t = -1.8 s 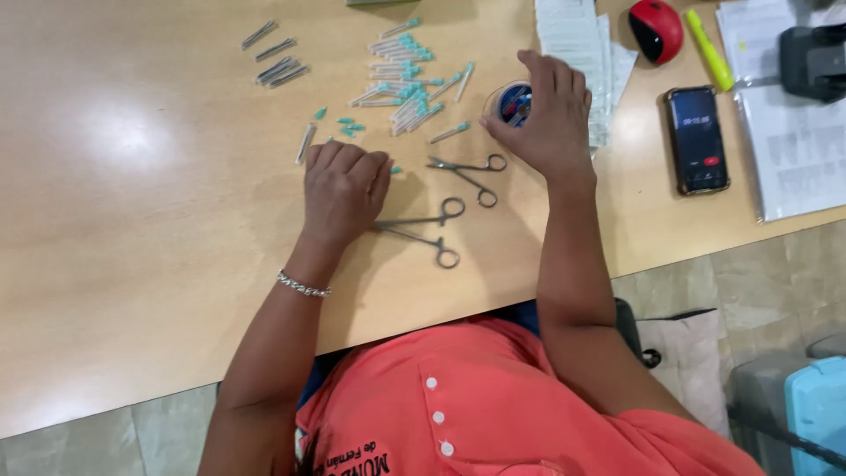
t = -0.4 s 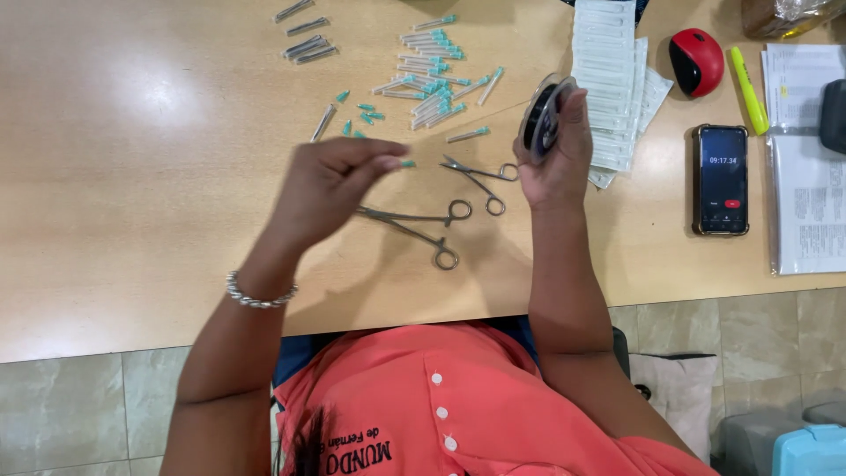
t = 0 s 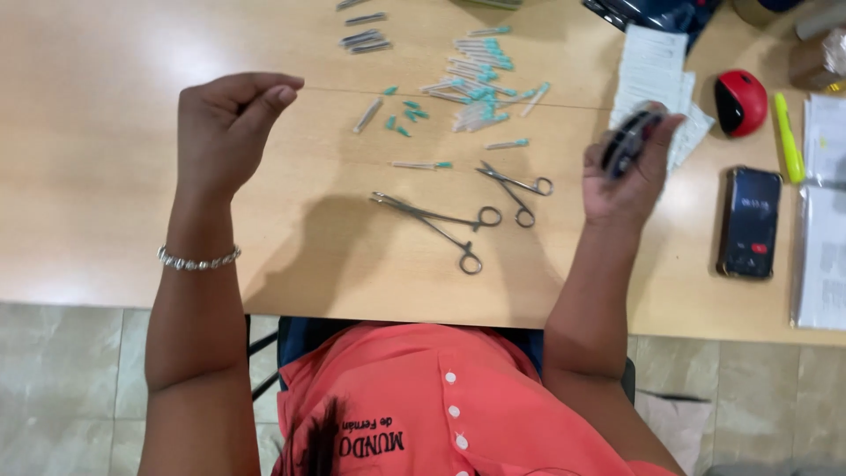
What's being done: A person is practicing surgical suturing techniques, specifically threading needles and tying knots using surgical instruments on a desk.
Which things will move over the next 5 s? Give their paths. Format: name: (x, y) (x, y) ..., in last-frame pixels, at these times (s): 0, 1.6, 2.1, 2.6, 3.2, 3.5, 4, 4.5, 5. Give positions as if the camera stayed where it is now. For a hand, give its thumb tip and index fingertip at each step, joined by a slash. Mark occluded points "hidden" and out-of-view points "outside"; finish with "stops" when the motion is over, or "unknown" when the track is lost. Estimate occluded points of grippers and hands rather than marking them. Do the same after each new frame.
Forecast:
blue spool of line: (631, 143) (535, 232) (561, 215) (561, 215) (574, 190) (581, 166) (570, 151) stops
length of thin dark thread: (443, 99) (267, 89) (241, 131) (274, 181) (287, 179) stops
small steel scissors: (513, 188) (513, 188) (513, 188) (513, 188) (513, 188) (513, 188) (513, 188) (524, 193) (554, 205)
right hand: (675, 122)/(654, 111) (521, 234)/(511, 208) (547, 198)/(541, 187) (532, 179)/(529, 177) (552, 173)/(558, 154) (569, 140)/(577, 133) (572, 120)/(587, 116) (542, 217)/(544, 196) (545, 195)/(540, 210)

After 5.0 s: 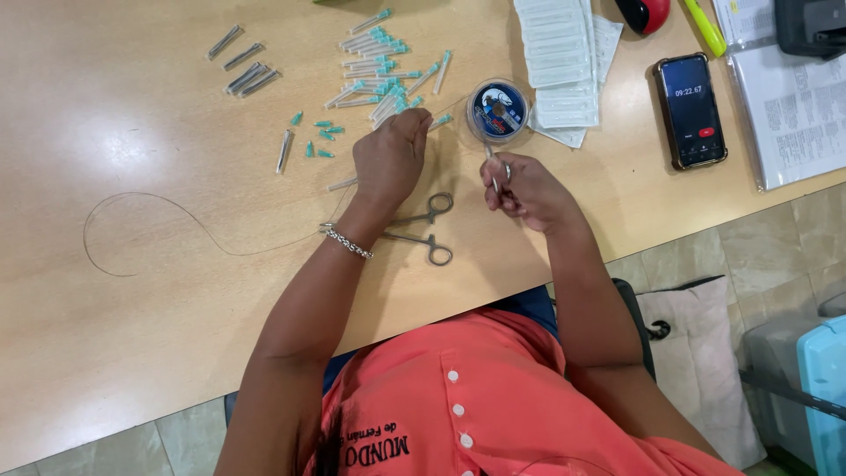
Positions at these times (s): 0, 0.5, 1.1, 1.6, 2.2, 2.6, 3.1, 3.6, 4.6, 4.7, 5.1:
length of thin dark thread: (227, 250) (226, 252) (221, 251) (214, 255) (255, 224) (267, 220) (270, 220) (254, 201) (279, 227) (281, 231) (300, 240)
small steel scissors: (496, 172) (465, 139) (482, 178) (489, 188) stops
needle with green hub: (372, 171) (372, 171) (372, 171) (372, 171) (372, 171) hidden hidden hidden (233, 146) (235, 154) hidden
left hand: (428, 120)/(424, 119) (426, 115)/(422, 114) (398, 132)/(405, 137) (343, 160)/(355, 162) (359, 179)/(351, 164) (374, 165)/(372, 167) (379, 156)/(375, 156) (306, 143)/(297, 118) (229, 154)/(230, 140) (238, 157)/(237, 149) (266, 149)/(266, 149)
right hand: (485, 164)/(487, 179) (459, 156)/(462, 167) (489, 192)/(491, 180) (351, 152)/(350, 143) (424, 163)/(416, 156) (416, 150)/(411, 145) (413, 149)/(410, 144) (399, 155)/(394, 147) (385, 163)/(384, 158) stops

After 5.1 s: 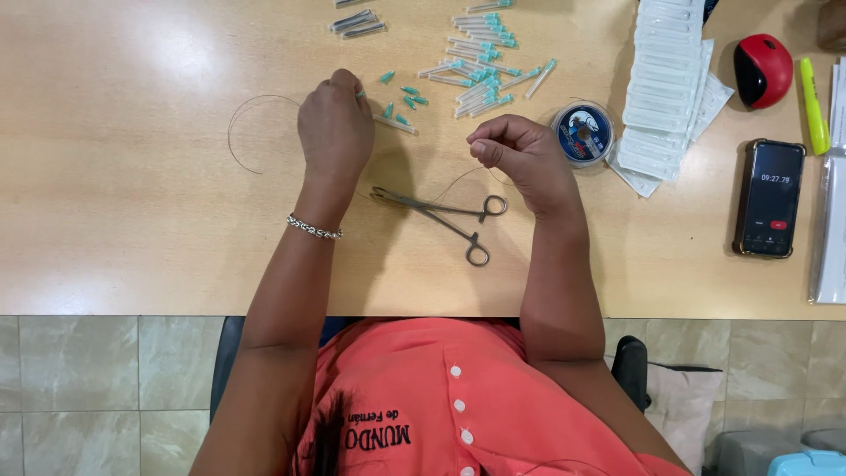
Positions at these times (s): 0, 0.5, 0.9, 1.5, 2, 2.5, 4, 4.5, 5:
length of thin dark thread: (364, 194) (368, 192) (357, 185) (370, 200) (379, 206) (391, 207) (404, 201) stops
needle with green hub: hidden hidden hidden (415, 86) (397, 104) (397, 104) (408, 113) stops
clear cap holding a steel needle: (362, 97) (375, 68) (385, 48) (373, 51) stops
left hand: (353, 97)/(353, 97) (343, 103)/(360, 105) (344, 58)/(356, 73) (415, 90)/(410, 80) (388, 100)/(389, 91) (402, 109)/(398, 89) (415, 113)/(407, 103) stops
right hand: (473, 148)/(474, 141) (473, 147)/(474, 143) (473, 145)/(473, 141) (462, 136)/(463, 130) (465, 135)/(468, 137) (451, 147)/(452, 144) (454, 150)/(453, 155) (454, 150)/(453, 156) (447, 143)/(448, 151)

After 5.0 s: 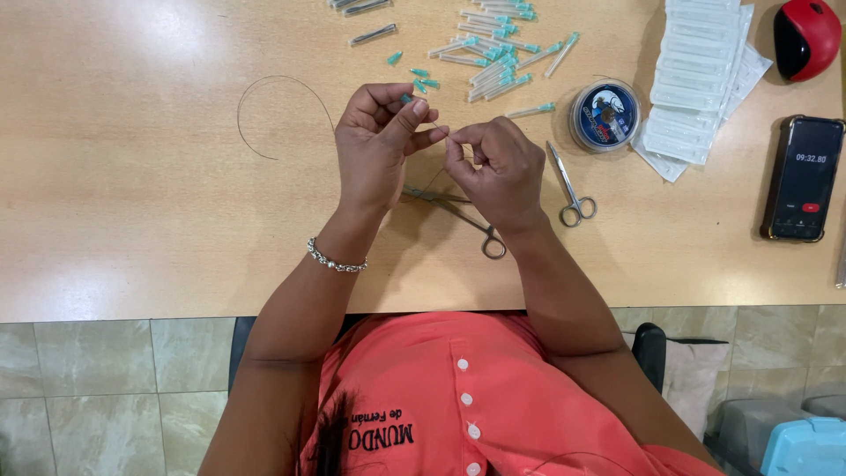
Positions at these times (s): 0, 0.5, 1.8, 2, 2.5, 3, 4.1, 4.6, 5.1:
length of thin dark thread: (416, 196) (417, 193) (422, 187) (422, 189) (424, 187) (424, 186) (443, 197) (447, 209) (447, 212)
needle with green hub: (412, 104) (404, 99) (394, 92) (408, 99) (386, 89) (412, 101) (456, 143) stops
left hand: (422, 105)/(412, 92) (411, 98)/(402, 88) (404, 94)/(385, 72) (418, 103)/(398, 78) (395, 88)/(374, 70) (421, 103)/(397, 76) (462, 149)/(446, 97) (456, 143)/(452, 126) (472, 161)/(463, 145)
right hand: (455, 134)/(457, 144) (441, 142)/(459, 110) (441, 140)/(452, 135) (440, 142)/(460, 125) (438, 146)/(449, 138) (439, 143)/(457, 132) (499, 105)/(495, 110) (633, 71)/(615, 83) (459, 134)/(464, 120)

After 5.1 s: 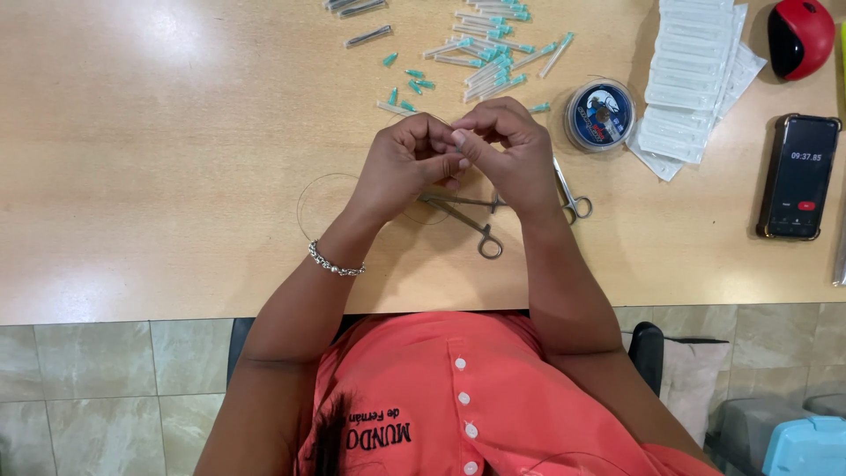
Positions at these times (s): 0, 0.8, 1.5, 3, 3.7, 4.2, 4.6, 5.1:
length of thin dark thread: (443, 212) (459, 88) (486, 63) (525, 58) (544, 46) (506, 66) (460, 130) (456, 146)
needle with green hub: (451, 140) (450, 143) (453, 144) (459, 146) (459, 147) (451, 139) (417, 110) (414, 99)
left hand: (467, 161)/(459, 145) (461, 153)/(450, 135) (461, 154)/(458, 140) (464, 157)/(464, 140) (464, 158)/(464, 140) (454, 146)/(452, 131) (419, 113)/(419, 100) (410, 102)/(412, 96)
right hand: (454, 135)/(459, 120) (489, 101)/(489, 99) (458, 129)/(456, 117) (519, 89)/(523, 90) (550, 78)/(548, 82) (495, 102)/(500, 76) (481, 188)/(503, 111) (492, 236)/(491, 189)

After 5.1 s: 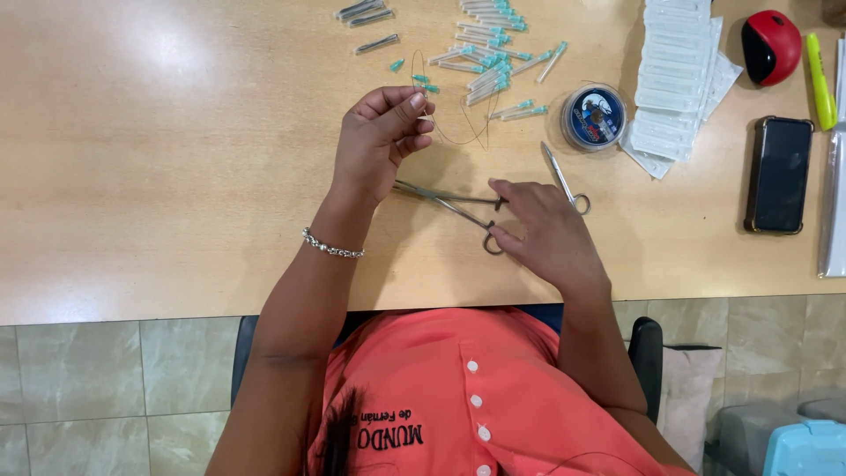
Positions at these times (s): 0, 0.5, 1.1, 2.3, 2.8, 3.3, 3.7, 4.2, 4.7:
length of thin dark thread: (463, 141) (461, 135) (458, 123) (449, 115) stops
steel needle holder: (452, 206) (449, 217) (465, 211) (408, 153) (411, 153) stops
needle with green hub: (423, 98) (422, 99) (410, 88) (391, 67) (395, 69) (398, 71) stops
left hand: (420, 100)/(421, 96) (410, 95)/(408, 89) (396, 87)/(392, 79) (376, 73)/(371, 71) (382, 73)/(380, 68) (387, 75)/(389, 74) stops
right hand: (495, 230)/(494, 185) (492, 256)/(490, 204) (514, 241)/(511, 222) (394, 207)/(408, 200) (394, 204)/(409, 200) (393, 207)/(413, 203) (396, 215)/(415, 206) (394, 205)/(416, 206) (395, 205)/(417, 206)

